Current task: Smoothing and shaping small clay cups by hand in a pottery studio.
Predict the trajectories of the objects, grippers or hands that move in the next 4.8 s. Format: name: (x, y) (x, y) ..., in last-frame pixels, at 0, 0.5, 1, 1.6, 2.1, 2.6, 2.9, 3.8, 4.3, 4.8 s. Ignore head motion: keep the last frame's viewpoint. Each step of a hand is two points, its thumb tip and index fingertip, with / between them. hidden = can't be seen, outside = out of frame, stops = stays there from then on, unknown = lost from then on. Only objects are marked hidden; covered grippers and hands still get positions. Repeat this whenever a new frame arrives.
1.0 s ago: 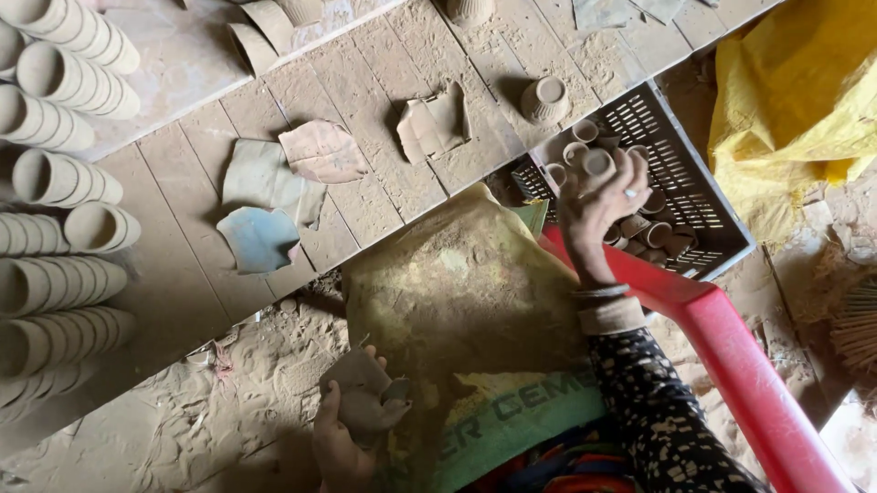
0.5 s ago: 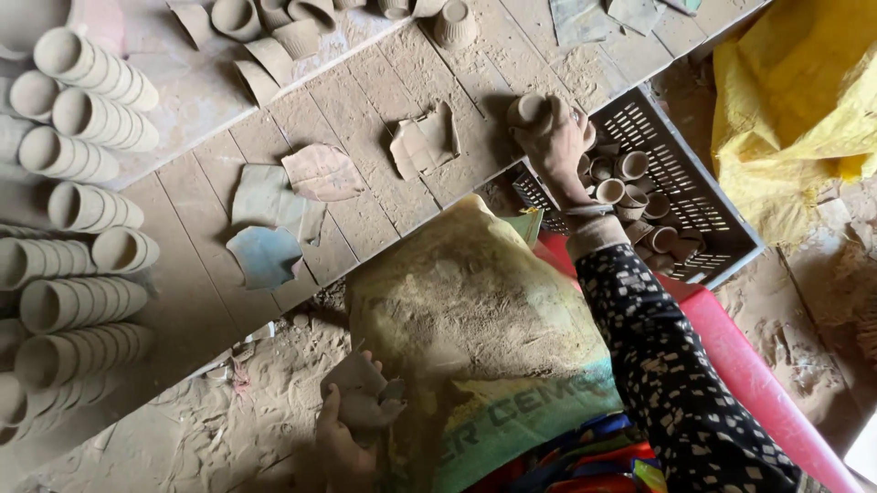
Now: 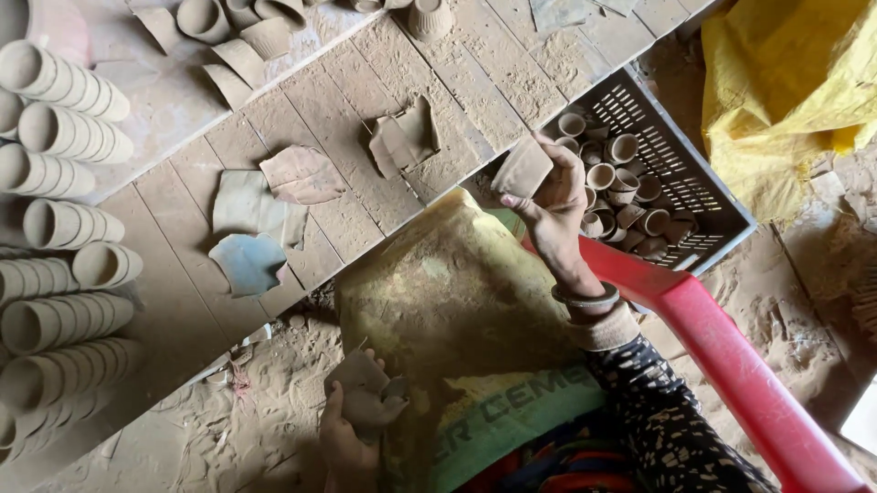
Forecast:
worn sandpaper piece: (364, 390) (369, 388) (369, 386) (384, 395) (382, 398) (381, 402) (362, 402) (364, 388) (369, 379) (379, 380)
small clay cup: (522, 168) (540, 214) (577, 195) hidden hidden hidden hidden hidden hidden hidden
small clay cup: (241, 63) (241, 63) (241, 63) (241, 63) (241, 63) (257, 62) (275, 84) (412, 201) (442, 290) (438, 360)
small clay cup: (227, 86) (227, 86) (227, 86) (227, 86) (227, 86) (238, 86) (250, 115) (279, 148) (279, 148) hidden
small clay cup: (269, 38) (269, 38) (269, 38) (269, 38) (276, 35) (282, 32) (296, 52) (311, 92) hidden hidden
left hand: (331, 385)/(355, 358) (338, 382)/(362, 354) (335, 380)/(361, 351) (347, 388)/(377, 361) unknown
right hand: (509, 202)/(545, 147) (567, 183)/(495, 212) (592, 174)/(545, 183) (550, 162)/(518, 170) (271, 130)/(249, 56) (255, 104)/(240, 59) (303, 104)/(282, 76) (434, 183)/(396, 197) (446, 215)/(407, 272) (430, 272)/(417, 325)

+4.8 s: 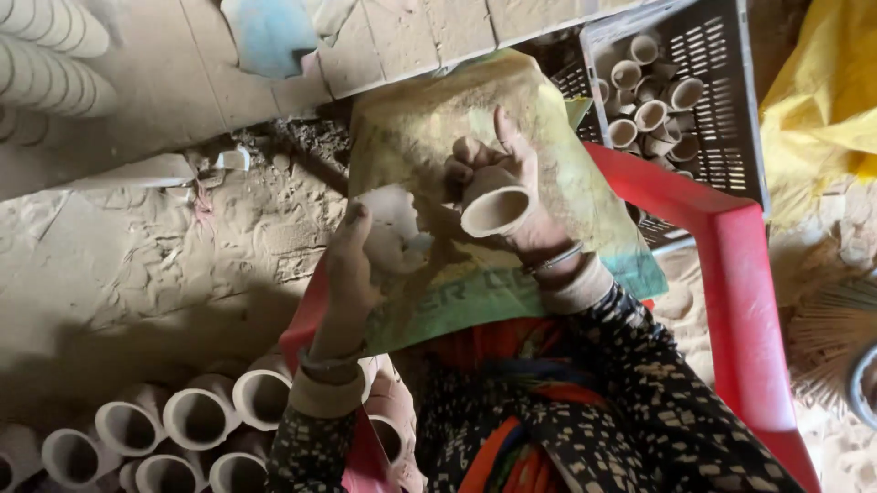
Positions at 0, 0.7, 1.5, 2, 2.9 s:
worn sandpaper piece: (393, 230) (389, 225) (383, 221) (470, 185) hidden
small clay cup: (493, 203) (530, 205) (520, 164) (577, 176) hidden
left hand: (360, 222)/(380, 213) (359, 208)/(378, 200) (349, 205)/(378, 189) (464, 199)/(454, 154) (676, 300)/(692, 251)
right hand: (509, 116)/(474, 168) (536, 112)/(501, 150) (558, 116)/(501, 131) (612, 139)/(565, 152) (576, 223)/(564, 195)

